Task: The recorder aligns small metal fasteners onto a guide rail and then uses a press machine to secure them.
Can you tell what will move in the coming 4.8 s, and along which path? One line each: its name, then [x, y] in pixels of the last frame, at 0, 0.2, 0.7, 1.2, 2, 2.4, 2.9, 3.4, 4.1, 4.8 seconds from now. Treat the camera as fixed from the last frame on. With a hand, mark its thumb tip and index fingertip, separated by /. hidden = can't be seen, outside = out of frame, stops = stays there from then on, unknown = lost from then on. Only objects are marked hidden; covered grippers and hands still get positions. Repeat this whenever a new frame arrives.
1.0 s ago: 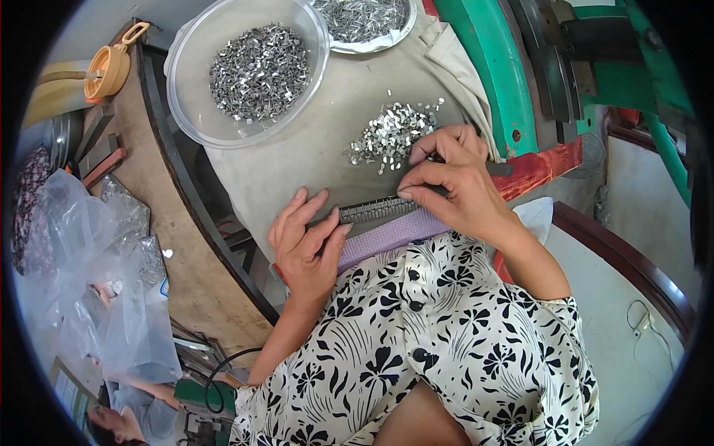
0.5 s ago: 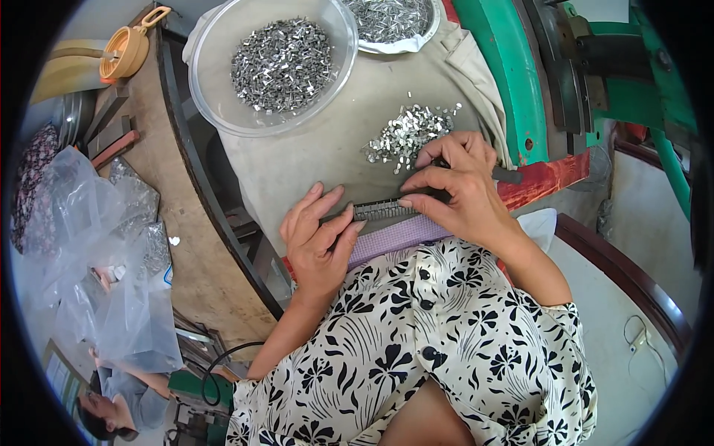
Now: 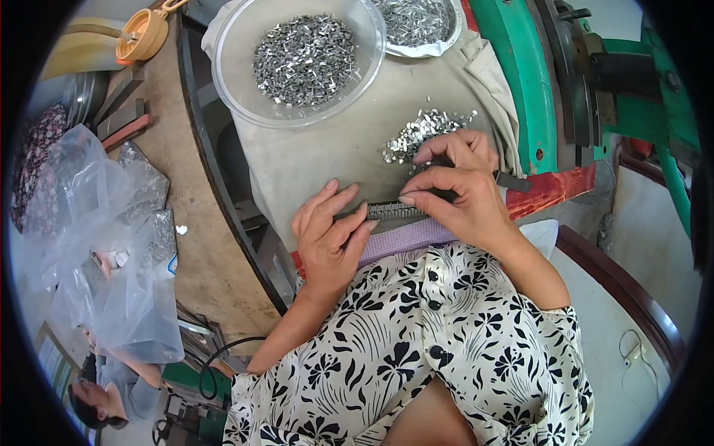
left hand: [369, 227]/[364, 211] [370, 227]/[364, 211] [361, 218]/[356, 215] [360, 209]/[357, 204] [421, 203]/[413, 202] [346, 219]/[336, 206] [354, 226]/[343, 209] [360, 229]/[355, 210] stops
right hand: [409, 204]/[412, 192] [393, 206]/[395, 196] [433, 193]/[431, 181] [463, 199]/[464, 187] [461, 203]/[463, 195] [458, 200]/[455, 192] [455, 203]/[450, 195] [484, 204]/[481, 190] [515, 200]/[521, 183] [507, 209]/[518, 192]

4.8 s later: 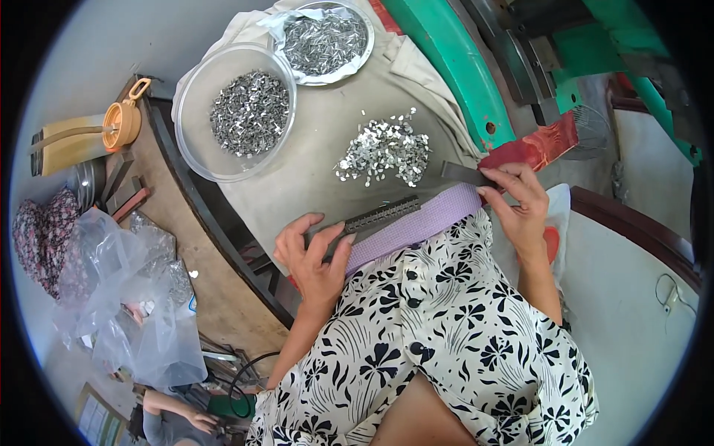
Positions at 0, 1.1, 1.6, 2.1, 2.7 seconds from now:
flat dark metal bar: [467, 175] [421, 178] [418, 169] stops
right hand: [481, 190]/[485, 170] [446, 190]/[445, 170] [437, 195]/[436, 181] [426, 211]/[424, 207] [410, 187]/[403, 181]

